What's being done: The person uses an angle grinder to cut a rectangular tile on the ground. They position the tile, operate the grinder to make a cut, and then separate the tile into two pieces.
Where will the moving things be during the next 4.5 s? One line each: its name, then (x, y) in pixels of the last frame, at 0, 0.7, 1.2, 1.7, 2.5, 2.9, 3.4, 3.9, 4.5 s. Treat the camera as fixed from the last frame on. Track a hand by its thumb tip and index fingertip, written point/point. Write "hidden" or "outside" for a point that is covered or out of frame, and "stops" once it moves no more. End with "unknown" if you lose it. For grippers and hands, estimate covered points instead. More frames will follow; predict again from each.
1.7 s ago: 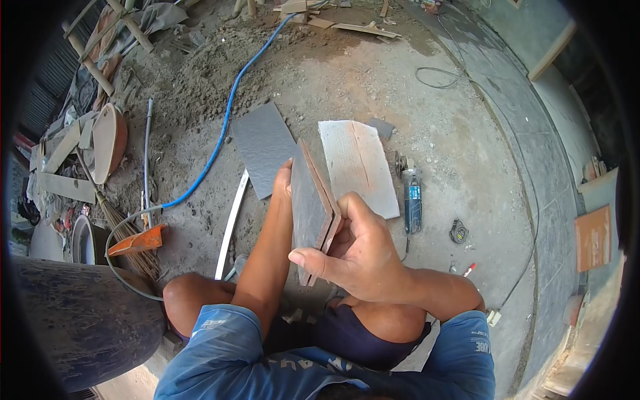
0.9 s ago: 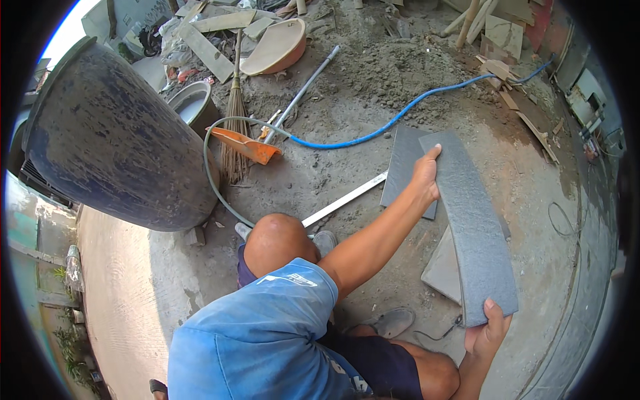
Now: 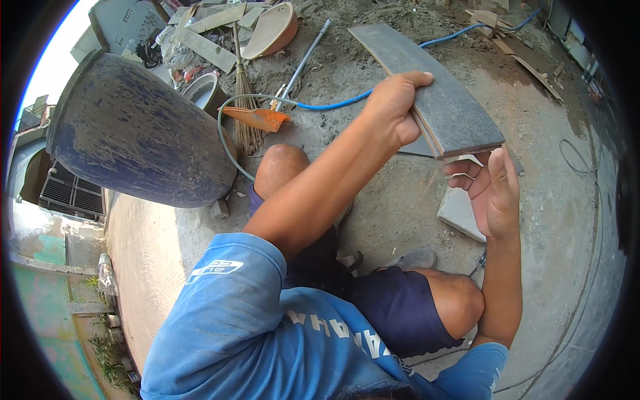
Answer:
stack of narrow gray tile strips: (432, 88) (275, 28) (217, 67) (195, 99) (205, 113) (204, 122) hidden hidden hidden
white rectangular block: (460, 212) (460, 212) (460, 212) (460, 212) (460, 212) (460, 212) (460, 212) (460, 212) (467, 183)
left hand: (427, 76)/(433, 79) (274, 19)/(275, 24) (219, 64)/(218, 69) (195, 98)/(195, 101) (206, 113)/(206, 119) (207, 123)/(202, 132) (210, 115)/(205, 119) (256, 32)/(252, 29) (342, 107)/(360, 95)
right hand: (501, 145)/(470, 138) (545, 147)/(542, 148) (465, 97)/(467, 102) (419, 71)/(425, 74) (399, 76)/(403, 79) (397, 86)/(400, 88) (419, 99)/(425, 100) (478, 200)/(491, 211) (463, 190)/(478, 185)

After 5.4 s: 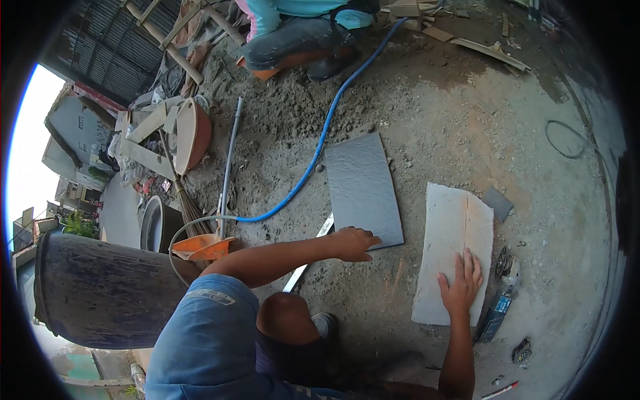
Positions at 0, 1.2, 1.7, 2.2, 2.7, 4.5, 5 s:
large dark gray rectangular tile: (363, 192) (363, 192) (363, 192) (363, 192) (363, 192) (374, 168) (408, 137)
left hand: (369, 261)/(378, 242) (275, 322)/(275, 301) (295, 302)/(295, 289) (314, 302)/(318, 296) (251, 275)/(259, 277) (345, 207)/(350, 194) (330, 195)/(350, 176)
right hand: (442, 276)/(459, 256) (411, 318)/(435, 290) (385, 318)/(408, 288) (380, 324)/(403, 292) (390, 331)/(414, 299) (466, 302)/(492, 289) (480, 312)/(506, 310)

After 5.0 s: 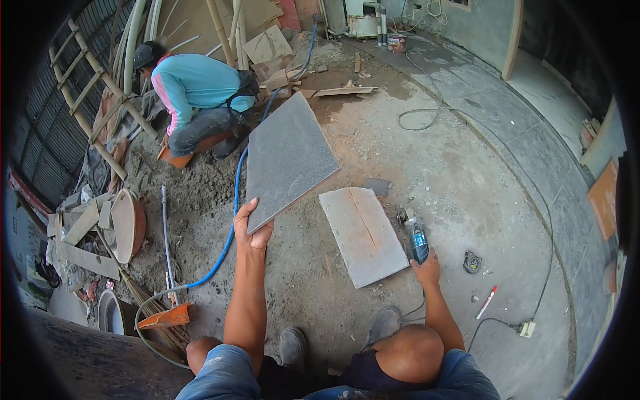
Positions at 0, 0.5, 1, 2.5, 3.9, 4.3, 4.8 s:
large dark gray rectangular tile: (287, 160) (297, 169) (302, 171) (369, 230) (379, 226) (383, 230) (364, 231)
white rectangular block: (363, 235) (363, 235) (363, 235) (363, 235) (340, 242) (340, 237) (324, 228)
blue angle grinder: (417, 238) (415, 238) (415, 238) (456, 229) (451, 237) stops
left hand: (252, 202)/(260, 190) (261, 193)/(273, 188) (267, 196)/(279, 189) (360, 266)/(357, 268) (355, 243)/(337, 243) (357, 247)/(341, 240) (338, 241)/(327, 233)
right hand: (413, 261)/(434, 247) (411, 265)/(430, 245) (411, 265)/(430, 245) (449, 252)/(465, 239) (394, 226)/(400, 225) (395, 232)/(405, 225) (378, 234)/(383, 232)

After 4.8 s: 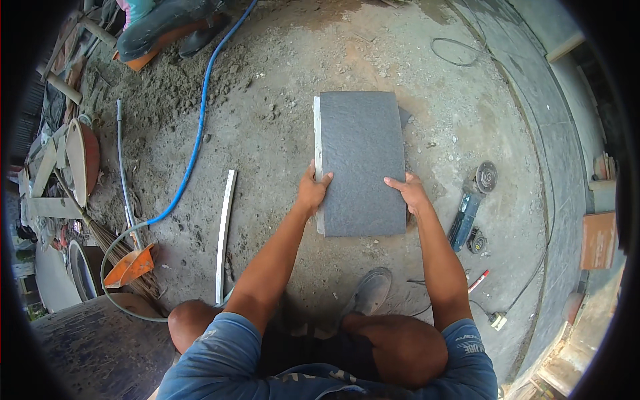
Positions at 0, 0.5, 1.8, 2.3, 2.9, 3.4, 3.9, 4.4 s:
large dark gray rectangular tile: (363, 163) (366, 182) (372, 176) (368, 171) (369, 174) (371, 175) (372, 175) (378, 175)
white rectangular block: (318, 160) (322, 172) (328, 166) (326, 156) (327, 161) (328, 173) stops
left hand: (332, 176)/(318, 161) (334, 194)/(319, 178) (343, 202)/(326, 177) (334, 199)/(320, 173) (333, 198)/(319, 172) (331, 199)/(319, 172) (332, 200)/(319, 173) (353, 242)/(366, 210)
right hand: (386, 180)/(390, 175) (389, 199)/(391, 192) (398, 198)/(413, 192) (387, 186)/(403, 183) (390, 185)/(400, 181) (408, 204)/(400, 203) (404, 210)/(399, 211) (388, 266)/(395, 262)

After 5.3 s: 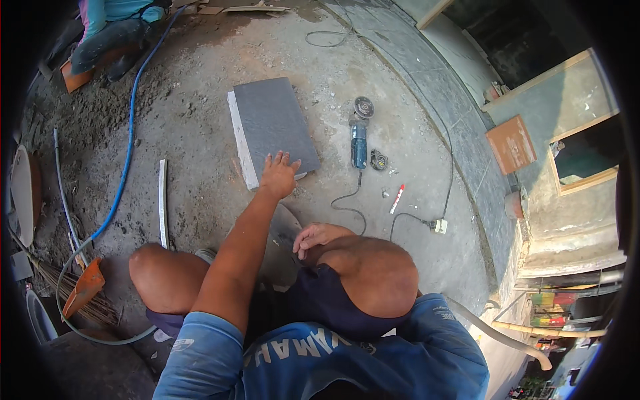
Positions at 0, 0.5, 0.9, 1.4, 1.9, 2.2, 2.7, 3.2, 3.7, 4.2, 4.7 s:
blue angle grinder: (359, 138) (359, 138) (359, 138) (364, 139) (357, 131) (311, 127) (297, 116) (215, 36) (268, 75) (312, 65) (312, 61)
left hand: (294, 184)/(297, 162) (289, 179)/(288, 159) (292, 170)/(288, 156) (310, 172)/(308, 161) (361, 159)/(342, 146) (327, 142)/(318, 135) (316, 126)/(297, 113) (207, 8)/outside (231, 70)/(270, 43) (326, 94)/(324, 75) (334, 81)/(317, 58)
right hand: (302, 249)/(296, 254) (289, 259)/(285, 265) (317, 196)/(314, 200) (352, 149)/(370, 146) (346, 150)/(358, 142) (310, 160)/(325, 142) (303, 163)/(320, 130) (356, 171)/(359, 152) (312, 103)/(258, 139) (298, 129)/(316, 99) (310, 122)/(338, 90)

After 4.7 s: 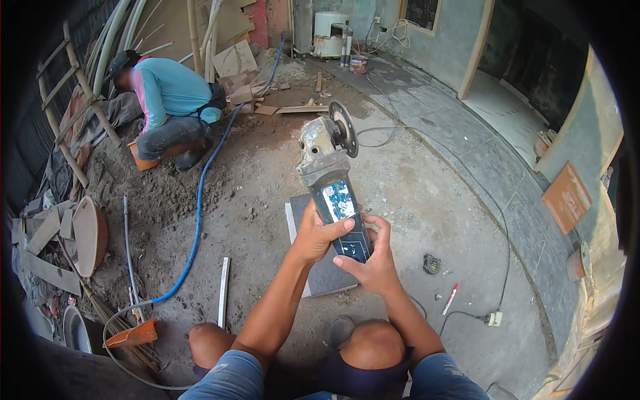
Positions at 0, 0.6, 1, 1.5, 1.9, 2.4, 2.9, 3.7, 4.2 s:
blue angle grinder: (336, 198) (176, 196) (145, 201) (258, 220) (263, 222) (294, 195) (173, 170) (320, 197) (359, 224)
left hand: (354, 221)/(343, 191) (154, 210)/(168, 166) (134, 214)/(150, 173) (238, 228)/(270, 188) (251, 231)/(290, 197) (325, 206)/(309, 185) (144, 186)/(173, 137) (328, 220)/(344, 181) (371, 262)/(378, 224)
right hand: (339, 257)/(366, 220) (412, 311)/(412, 297) (429, 307)/(428, 291) (399, 260)/(349, 259) (307, 269)/(280, 264) (310, 252)/(338, 210) (401, 319)/(400, 313) (492, 340)/(501, 317) (364, 281)/(362, 243)

